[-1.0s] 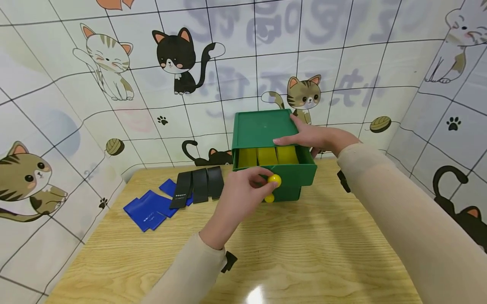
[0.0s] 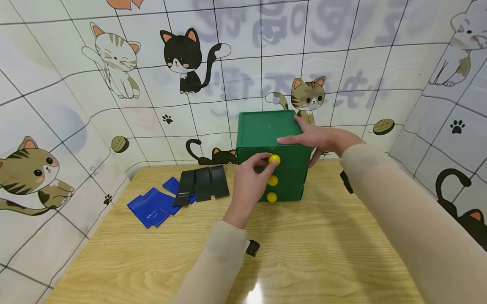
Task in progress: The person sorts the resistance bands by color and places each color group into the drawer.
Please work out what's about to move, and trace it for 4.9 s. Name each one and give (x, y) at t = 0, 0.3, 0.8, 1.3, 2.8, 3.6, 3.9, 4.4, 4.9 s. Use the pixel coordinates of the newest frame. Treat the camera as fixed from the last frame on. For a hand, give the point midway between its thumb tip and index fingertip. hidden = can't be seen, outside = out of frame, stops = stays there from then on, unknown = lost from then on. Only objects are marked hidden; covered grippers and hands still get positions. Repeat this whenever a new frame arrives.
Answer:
green middle drawer with yellow knob: (275, 179) (275, 178) (276, 179) (276, 186) (279, 202) stops
left hand: (278, 158) (275, 177) (278, 179) (282, 199) (234, 188) (192, 167) (190, 172) stops

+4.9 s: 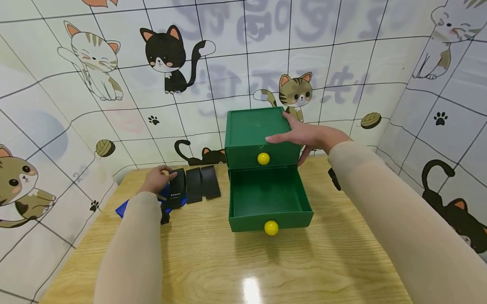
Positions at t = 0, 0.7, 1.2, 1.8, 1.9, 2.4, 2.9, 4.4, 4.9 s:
black resistance band with white print: (176, 187) (165, 158) (170, 149) (194, 163) (199, 167) (213, 179) (213, 183) (245, 198) (245, 196)
left hand: (176, 173) (159, 144) (166, 133) (195, 142) (201, 145) (213, 154) (213, 156) (244, 172) (249, 176)

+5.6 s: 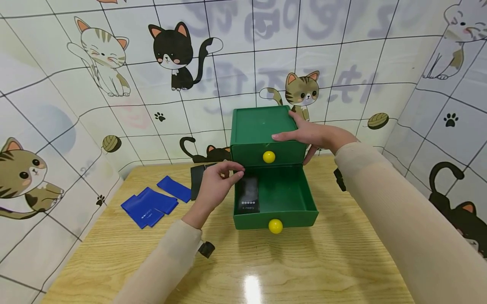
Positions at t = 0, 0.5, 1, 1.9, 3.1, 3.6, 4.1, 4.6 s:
black resistance band: (196, 182) (196, 182) (196, 182) (196, 182) (203, 183) (206, 185) (199, 187) (198, 187)
left hand: (246, 171) (221, 157) (201, 158) (198, 164) (201, 172) stops

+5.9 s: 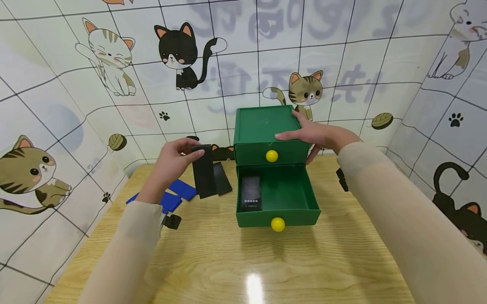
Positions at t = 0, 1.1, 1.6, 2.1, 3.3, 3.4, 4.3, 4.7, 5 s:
black resistance band: (204, 171) (222, 166) (241, 173) (280, 202) (270, 190) stops
left hand: (205, 149) (221, 148) (239, 152) (278, 169) (272, 177) (272, 176) (272, 177) (269, 177) (263, 172)

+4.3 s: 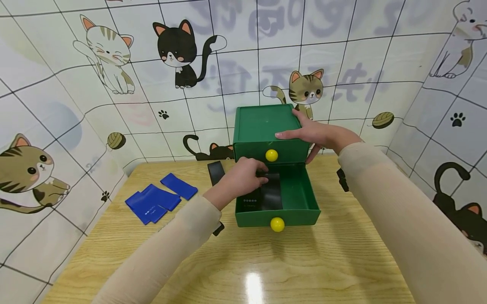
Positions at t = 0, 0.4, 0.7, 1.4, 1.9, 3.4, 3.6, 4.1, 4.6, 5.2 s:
black resistance band: (216, 172) (216, 172) (216, 172) (216, 172) (216, 172) (220, 182) stops
left hand: (272, 177) (269, 176) (263, 172) (223, 158) (218, 160) (219, 166) stops

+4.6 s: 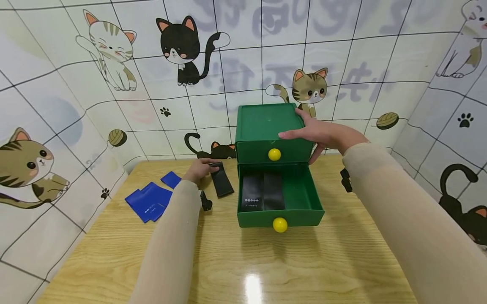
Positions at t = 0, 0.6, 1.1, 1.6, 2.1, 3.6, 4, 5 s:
black resistance band: (221, 180) (222, 179) (207, 133) (228, 139) hidden (319, 212) (313, 200) (303, 185)
left hand: (221, 165) (221, 166) (208, 129) (220, 138) (234, 146) (331, 193) (323, 183) (306, 160)

